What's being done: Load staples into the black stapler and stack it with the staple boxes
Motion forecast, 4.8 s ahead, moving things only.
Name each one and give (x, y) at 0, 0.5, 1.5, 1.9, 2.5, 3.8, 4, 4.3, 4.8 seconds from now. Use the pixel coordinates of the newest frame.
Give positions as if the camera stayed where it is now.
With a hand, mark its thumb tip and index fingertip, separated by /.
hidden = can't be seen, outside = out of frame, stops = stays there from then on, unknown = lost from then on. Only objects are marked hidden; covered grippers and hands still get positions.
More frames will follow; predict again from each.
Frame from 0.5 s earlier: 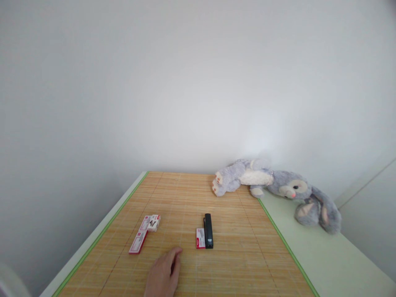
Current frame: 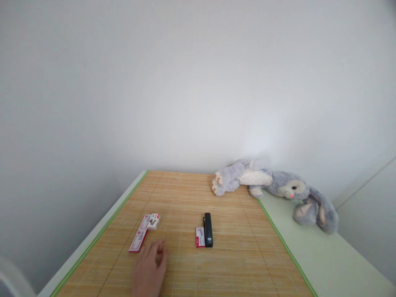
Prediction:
black stapler: (208, 230) (208, 230) (208, 230) (208, 230) (208, 230) (210, 231) (217, 229) (249, 229) (254, 228)
red-bordered staple box: (137, 241) (173, 249) (202, 234) (201, 236) hidden hidden hidden hidden hidden
red-bordered staple box: (145, 222) (145, 222) (145, 222) (143, 227) (203, 232) (203, 235) (211, 234) (242, 230) (250, 234)
small white box with stapler picture: (153, 221) (153, 221) (153, 221) (153, 221) (153, 221) (202, 221) (209, 221) (239, 219) (243, 219)
left hand: (163, 248)/(164, 241) (175, 250)/(171, 238) (193, 240)/(193, 217) (140, 234)/(145, 217) (199, 240)/(203, 217) (202, 228)/(197, 217) (210, 228)/(203, 217) (243, 228)/(231, 215) (240, 241)/(238, 221)

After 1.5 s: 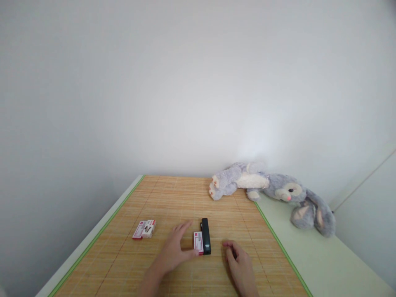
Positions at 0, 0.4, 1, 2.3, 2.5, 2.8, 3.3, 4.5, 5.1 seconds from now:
black stapler: (205, 236) (205, 236) (205, 236) (207, 238) (214, 236) (246, 235) (252, 234) stops
red-bordered staple box: (139, 230) (137, 236) (199, 239) (199, 243) (207, 241) (240, 236) (247, 240) stops
small white box with stapler picture: (148, 229) (148, 229) (148, 229) (198, 228) (205, 227) (236, 224) (240, 224) (237, 225) (237, 225)
left hand: (189, 249)/(189, 224) (133, 243)/(140, 225) (195, 248)/(199, 224) (198, 235)/(193, 224) (207, 234)/(199, 223) (240, 234)/(228, 220) (238, 248)/(236, 226) (187, 247)/(183, 226) (192, 248)/(187, 226)
right hand: (229, 247)/(223, 247) (228, 248)/(223, 247) (227, 247)/(223, 246) (206, 261)/(207, 234) (215, 260)/(214, 234) (246, 255)/(245, 231) (252, 254)/(250, 233) (207, 264)/(210, 238) (199, 246)/(208, 226)

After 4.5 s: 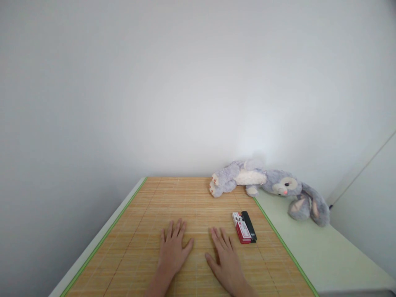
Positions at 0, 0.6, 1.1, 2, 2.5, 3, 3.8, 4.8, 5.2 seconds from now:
black stapler: (249, 227) (249, 227) (249, 227) (249, 227) (249, 227) (249, 227) (249, 227) (207, 232) (215, 235)
red-bordered staple box: (244, 231) (244, 231) (244, 231) (244, 231) (244, 231) (244, 231) (244, 231) (199, 234) (188, 231)
small white box with stapler picture: (238, 218) (238, 218) (238, 218) (238, 218) (238, 218) (238, 218) hidden (198, 221) (199, 221)
left hand: (191, 240)/(186, 222) (196, 241)/(190, 222) (195, 240)/(189, 222) (194, 239)/(189, 222) (194, 240)/(189, 222) (193, 240)/(189, 222) (213, 233)/(210, 223) (203, 234)/(199, 219) (190, 238)/(186, 220)
right hand: (210, 254)/(212, 231) (202, 239)/(210, 221) (203, 238)/(211, 221) (203, 238)/(211, 221) (203, 238)/(211, 221) (204, 238)/(211, 222) (226, 225)/(226, 212) (208, 228)/(209, 222) (216, 230)/(217, 224)

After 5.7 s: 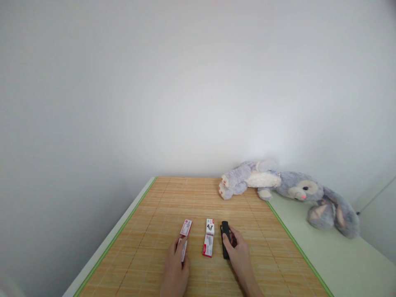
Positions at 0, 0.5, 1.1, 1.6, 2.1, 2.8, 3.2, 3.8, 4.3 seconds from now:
red and white staple box with grey picture: (208, 246) (209, 245) (220, 268) (221, 268) (218, 266) (212, 264) (207, 265) (209, 263) (218, 263)
red-bordered staple box: (183, 250) (180, 242) stops
left hand: (183, 252)/(186, 236) (209, 245)/(208, 237) (220, 267)/(218, 249) (215, 268)/(208, 243) (214, 279)/(214, 263) (213, 274)/(207, 246) (212, 275)/(208, 246) (205, 273)/(209, 262) (211, 275)/(213, 260)
right hand: (226, 236)/(228, 228) (225, 240)/(227, 231) (219, 245)/(216, 237) (246, 229)/(238, 227) (229, 262)/(229, 275) (217, 244)/(215, 241) (207, 239)/(205, 240) (215, 265)/(212, 268) (227, 274)/(222, 265)

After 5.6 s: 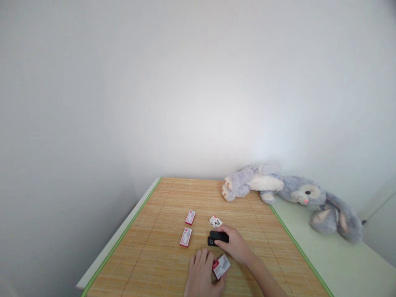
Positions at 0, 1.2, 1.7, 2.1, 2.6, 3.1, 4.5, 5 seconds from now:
black stapler: (218, 238) (236, 245) (235, 243) (237, 241) (237, 241) (237, 241) (190, 238) (174, 232)
red and white staple box with grey picture: (221, 266) (198, 243) (200, 242) (199, 242) hidden hidden (182, 241) (167, 237)
red-bordered staple box: (191, 217) (191, 217) (191, 217) (192, 217) (192, 225) (195, 221) (177, 225) (165, 221)
small white box with stapler picture: (216, 222) (216, 222) (216, 222) (216, 222) (218, 223) (205, 229) (184, 226) (171, 221)
left hand: (223, 275)/(218, 266) (230, 266)/(228, 245) (207, 248)/(204, 235) (203, 235)/(195, 216) (213, 229)/(217, 217) (206, 230)/(200, 224) (179, 241)/(180, 227) (165, 236)/(166, 223)
right hand: (219, 242)/(218, 235) (236, 248)/(234, 238) (235, 246)/(234, 238) (237, 244)/(235, 240) (237, 243)/(236, 241) (237, 243)/(236, 241) (189, 260)/(191, 242) (174, 252)/(177, 233)

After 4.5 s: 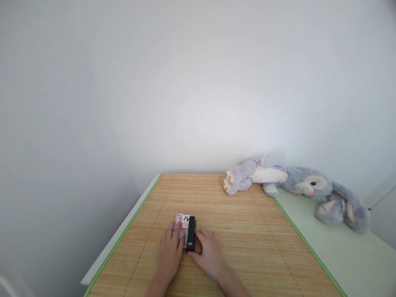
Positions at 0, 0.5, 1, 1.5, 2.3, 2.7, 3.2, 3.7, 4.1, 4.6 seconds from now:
black stapler: (191, 233) (176, 228) stops
red and white staple box with grey picture: (184, 237) (169, 233) stops
red-bordered staple box: (178, 221) (166, 217) stops
small white box with stapler picture: (186, 221) (172, 217) stops
left hand: (181, 237)/(181, 223) (166, 232)/(167, 219) (166, 232)/(169, 221) (162, 231)/(162, 219) (214, 244)/(211, 227) (216, 246)/(212, 226) (218, 244)/(212, 225) stops
right hand: (191, 256)/(192, 237) (175, 248)/(178, 229) (175, 247)/(178, 227) (187, 248)/(190, 222) (224, 242)/(227, 224) stops

